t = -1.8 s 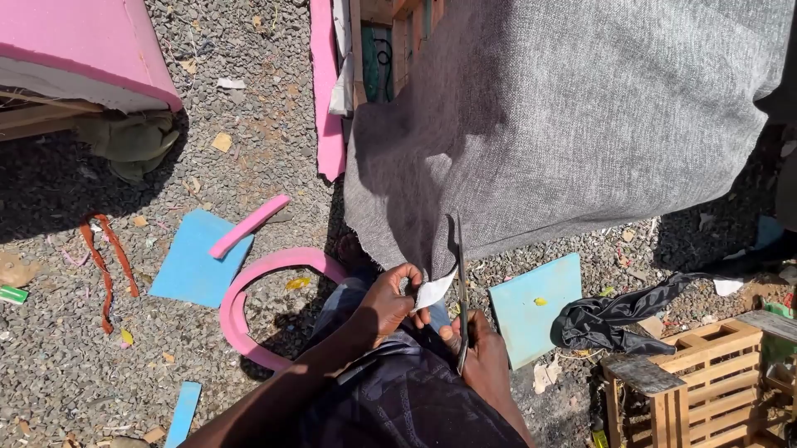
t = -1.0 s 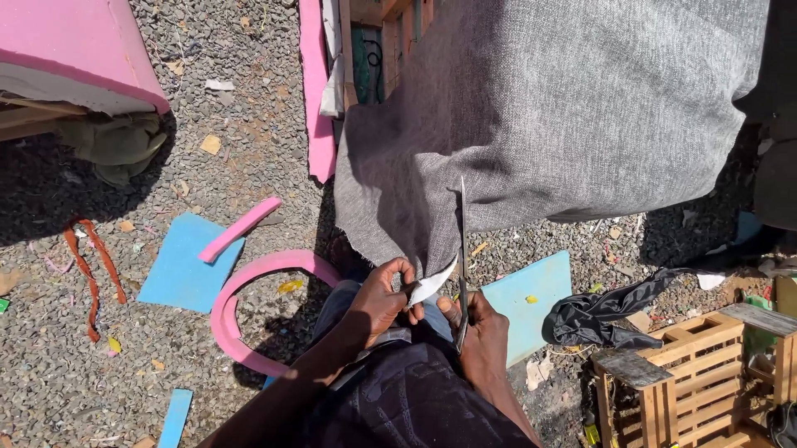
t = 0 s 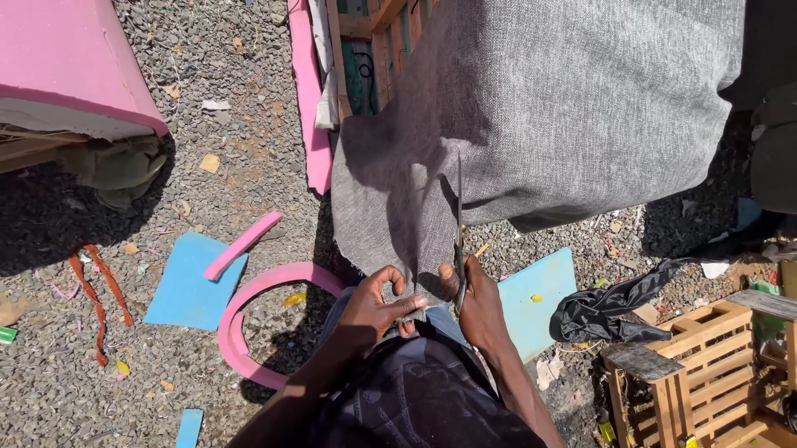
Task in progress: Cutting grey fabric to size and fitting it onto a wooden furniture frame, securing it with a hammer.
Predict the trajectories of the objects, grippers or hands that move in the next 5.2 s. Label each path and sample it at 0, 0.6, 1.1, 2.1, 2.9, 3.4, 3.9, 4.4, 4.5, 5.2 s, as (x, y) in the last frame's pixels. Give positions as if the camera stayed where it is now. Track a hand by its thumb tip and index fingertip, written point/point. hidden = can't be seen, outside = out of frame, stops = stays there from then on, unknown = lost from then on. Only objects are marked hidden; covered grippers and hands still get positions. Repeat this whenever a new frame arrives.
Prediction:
large black-handled scissors: (460, 243) (468, 203) (466, 198) (466, 179) (460, 129) (451, 109) (457, 88) (451, 66) (454, 68) (451, 21)
grey fabric panel: (579, 124) (587, 116) (588, 111) (595, 104) stops
grey fabric strip: hidden hidden hidden (373, 220) (374, 211) (363, 215) (360, 219) (357, 219) (355, 221) (349, 218)
left hand: (425, 300)/(401, 295) (422, 300)/(396, 291) (415, 301)/(387, 291) (384, 307)/(357, 305) (367, 308)/(346, 305) (350, 316)/(328, 312) (337, 315)/(319, 311) (339, 313)/(319, 311) (335, 315)/(317, 311) (317, 321)/(299, 318)
right hand: (442, 264)/(450, 284) (452, 232)/(458, 262) (454, 228)/(458, 260) (460, 210)/(459, 230) (450, 167)/(454, 197) (443, 125)/(447, 169) (448, 118)/(442, 153) (451, 94)/(445, 132) (443, 93)/(443, 131) (443, 32)/(428, 97)

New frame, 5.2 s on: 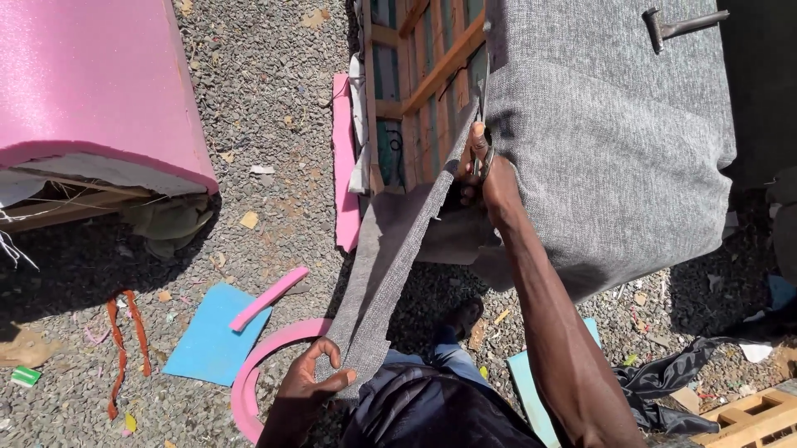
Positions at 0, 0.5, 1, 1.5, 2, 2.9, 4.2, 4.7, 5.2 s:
large black-handled scissors: (483, 118) (478, 107) (478, 105) (382, 276) (410, 188) (418, 82) hidden hidden (403, 23)
grey fabric strip: (386, 274) (382, 271) (375, 272) (359, 282) (410, 263) (394, 177) (345, 171) hidden hidden
left hand: (352, 370)/(335, 367) (342, 372)/(325, 370) (338, 389)/(328, 388) (365, 338)/(350, 330) (374, 323)/(354, 251) (370, 189)/(369, 172) (316, 141)/(321, 149) outside (357, 82)/(362, 86)
right hand: (477, 126)/(462, 174) (478, 126)/(462, 163) (490, 106)/(473, 102) (377, 348)/(385, 278) (406, 272)/(405, 264) (394, 164)/(394, 155) unknown

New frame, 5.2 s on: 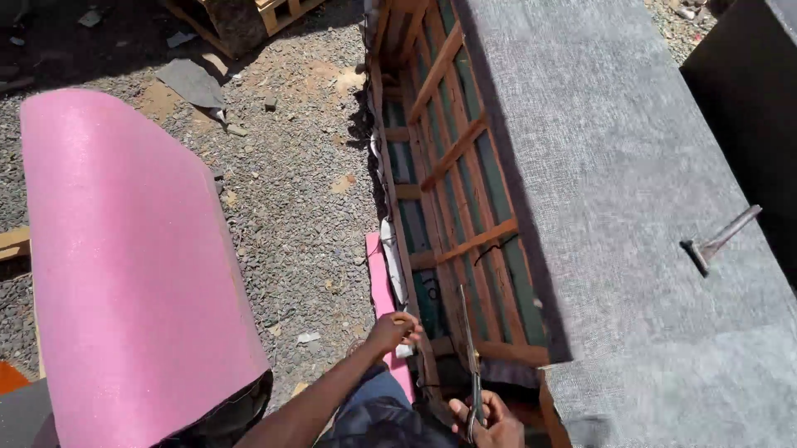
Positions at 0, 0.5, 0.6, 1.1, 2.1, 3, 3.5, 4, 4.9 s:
large black-handled scissors: (473, 361) outside outside outside outside outside stops
grey fabric panel: (679, 398) (679, 398) (679, 398) (679, 398) (679, 398) (708, 442) outside outside outside
left hand: (412, 325)/(417, 326) (598, 358)/(601, 350) (639, 381)/(643, 376) (632, 388)/(639, 373) (731, 411)/(711, 382) (686, 399)/(681, 396) outside (680, 423)/(661, 421) outside
right hand: (459, 409)/(474, 419) outside outside outside outside (796, 381)/(794, 376) outside outside outside

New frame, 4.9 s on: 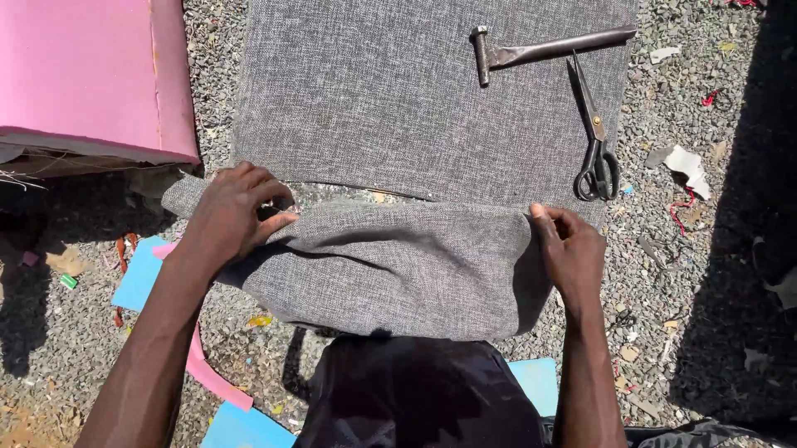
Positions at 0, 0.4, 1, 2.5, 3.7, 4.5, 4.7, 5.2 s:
metal bolt-head hammer: (550, 49) (550, 49) (550, 49) (538, 26) (482, 165) (469, 143) (454, 162) (593, 13)
grey fabric panel: (392, 268) (401, 266) (393, 275) (367, 261) (351, 263) (351, 263) (351, 263) (378, 266)
left hand: (295, 217)/(285, 201) (282, 224)/(278, 222) (292, 254)/(294, 237) (468, 256)/(443, 254) (456, 250)/(430, 251) (449, 258)/(426, 257) (437, 268)/(424, 263) (285, 244)/(274, 218)
right hand: (535, 216)/(539, 218) (549, 248)/(568, 229) (534, 282)/(529, 278) (599, 12)/(588, 8) (515, 198)/(516, 195) (468, 189)/(473, 189) (478, 177)/(506, 185) (611, 64)/(610, 62)

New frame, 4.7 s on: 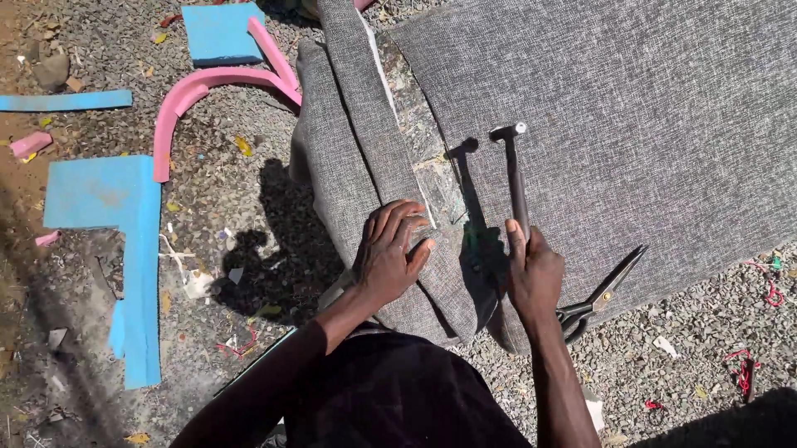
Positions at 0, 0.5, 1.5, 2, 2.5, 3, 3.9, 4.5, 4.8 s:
metal bolt-head hammer: (517, 193) (693, 227) (691, 267) stops
grey fabric panel: (367, 168) (377, 195) (394, 176) (387, 173) (372, 172) (382, 179) (404, 216) (406, 223) (404, 227)
left hand: (425, 230)/(422, 219) (366, 97)/(387, 73) unknown
right hand: (513, 221)/(516, 250) (657, 270)/(658, 268) (502, 320)/(505, 321) (479, 319)/(476, 328) (403, 346)/(403, 368) (425, 348)/(429, 352) (487, 338)/(480, 327) (490, 313)/(480, 313) (496, 331)/(477, 326)

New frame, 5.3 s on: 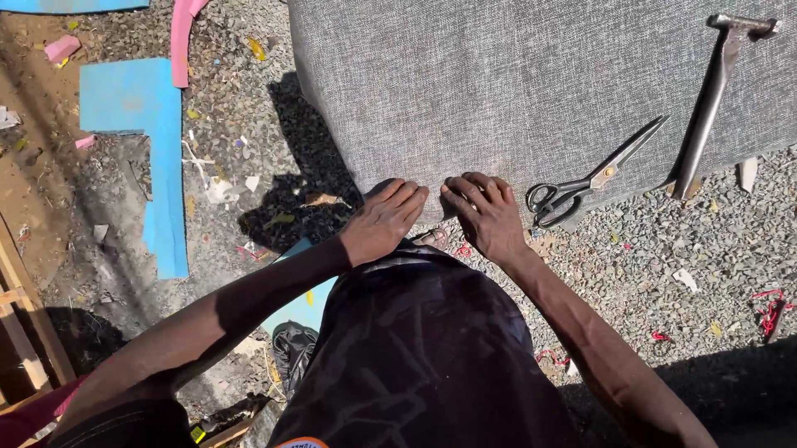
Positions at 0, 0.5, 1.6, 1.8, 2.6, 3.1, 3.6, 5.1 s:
metal bolt-head hammer: (710, 100) (710, 100) (558, 210) (500, 261) (448, 379) outside (433, 245) (434, 260)
grey fabric panel: (398, 100) (393, 89) (378, 46) stops
left hand: (421, 222)/(426, 209) (418, 208)/(437, 196) (411, 188)/(445, 182) (414, 195)/(450, 187) (417, 197)/(453, 194) (418, 201)/(456, 193) (413, 187)/(460, 190) (411, 201)/(456, 194)
right hand: (462, 210)/(448, 198) (467, 197)/(452, 187) (504, 239)/(495, 234) (452, 299)/(446, 288) (414, 432)/(400, 413) (417, 403)/(405, 391) (416, 291)/(448, 266) (423, 288)/(444, 273)

